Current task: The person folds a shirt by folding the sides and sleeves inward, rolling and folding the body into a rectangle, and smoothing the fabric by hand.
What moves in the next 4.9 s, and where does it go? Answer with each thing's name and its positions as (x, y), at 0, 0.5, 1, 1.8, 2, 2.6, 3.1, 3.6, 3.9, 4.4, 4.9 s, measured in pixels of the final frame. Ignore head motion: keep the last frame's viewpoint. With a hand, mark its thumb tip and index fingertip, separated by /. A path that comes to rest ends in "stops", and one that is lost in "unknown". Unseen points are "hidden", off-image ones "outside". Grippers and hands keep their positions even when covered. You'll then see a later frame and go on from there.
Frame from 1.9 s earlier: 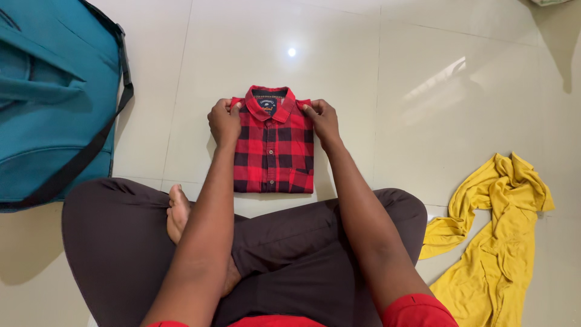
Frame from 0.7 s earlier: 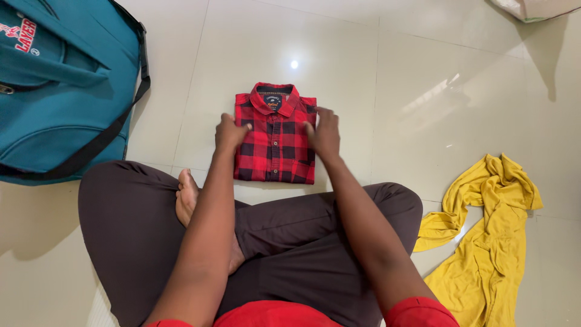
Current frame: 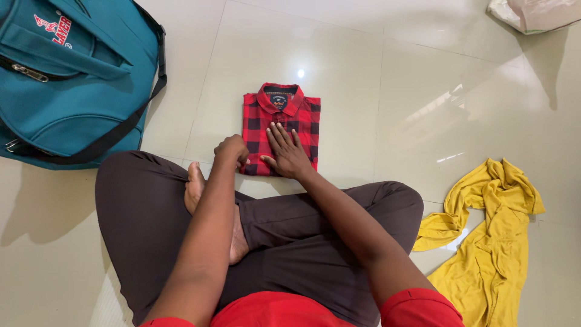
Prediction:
left hand: (246, 161)/(242, 160) (244, 171)/(237, 162) (250, 153)/(236, 141) (301, 147)/(295, 120) (300, 146)/(295, 120) (277, 117)/(260, 95) (275, 117)/(243, 101) (288, 127)/(259, 110) stops
right hand: (261, 157)/(270, 128) (261, 160)/(269, 131) (262, 159)/(270, 130) (297, 116)/(306, 101) (310, 110)/(319, 96) (292, 118)/(305, 102) (293, 120)/(307, 103) (296, 122)/(308, 104) (288, 137)/(301, 117) (300, 115)/(314, 98) (291, 128)/(304, 110)

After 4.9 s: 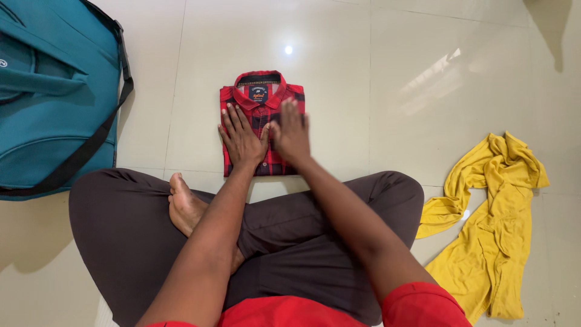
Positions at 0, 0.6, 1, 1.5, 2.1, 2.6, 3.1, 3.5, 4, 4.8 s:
red and black checked shirt: (262, 127) (262, 127) (262, 127) (272, 133) stops
left hand: (268, 124)/(234, 106) (252, 133)/(221, 118) (246, 99)/(236, 93) (259, 77)/(255, 68) (258, 86)/(259, 76) (263, 80)/(262, 92) (260, 81)/(260, 82) (270, 80)/(262, 82) (265, 81)/(264, 81) (255, 86)/(248, 77)
right hand: (273, 123)/(286, 101) (277, 136)/(289, 113) (291, 110)/(295, 117) (292, 77)/(293, 74) (294, 83)/(291, 72) (289, 89)/(285, 82) (289, 82)/(287, 83) (290, 86)/(287, 81) (279, 83)/(279, 77) (293, 87)/(293, 72)

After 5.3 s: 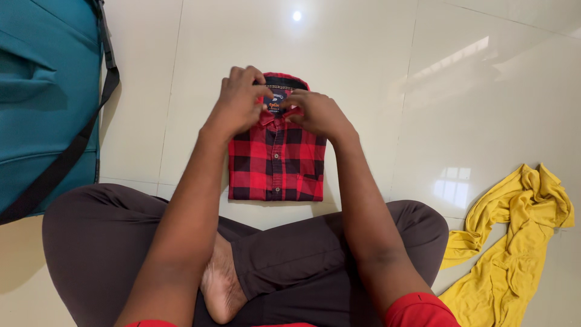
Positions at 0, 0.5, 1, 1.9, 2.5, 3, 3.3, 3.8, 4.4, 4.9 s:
red and black checked shirt: (277, 143) (275, 141) (276, 142) (267, 142) (263, 138) stops
left hand: (261, 101)/(268, 97) (270, 108)/(268, 108) (271, 115)/(270, 103) (265, 124)/(260, 119) (267, 121)/(227, 91) (262, 116)/(222, 88) (258, 118)/(219, 91) (251, 135)/(215, 112) (253, 145)/(220, 124) (232, 163)/(200, 158)
right hand: (286, 118)/(283, 106) (283, 120)/(280, 114) (278, 120)/(281, 110) (258, 166)/(261, 137) (277, 117)/(298, 91) (276, 121)/(297, 95) (275, 120)/(295, 94) (271, 137)/(294, 111) (276, 151)/(294, 122) (319, 172)/(322, 166)

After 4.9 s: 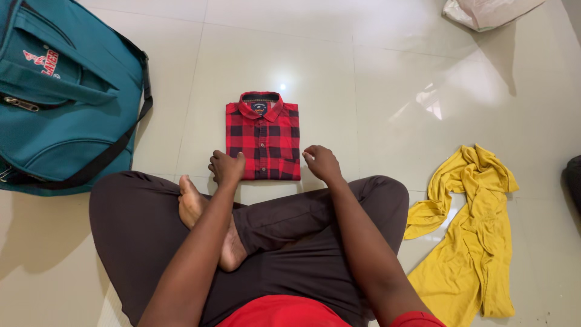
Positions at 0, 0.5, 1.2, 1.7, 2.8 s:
left hand: (243, 154)/(219, 154) (246, 162)/(218, 162) (246, 157)/(222, 156) (271, 140)/(255, 117) (258, 134)/(229, 128)
right hand: (306, 154)/(308, 153) (300, 148)/(308, 143) (294, 142)/(303, 131) (275, 125)/(286, 107) (308, 130)/(313, 130)

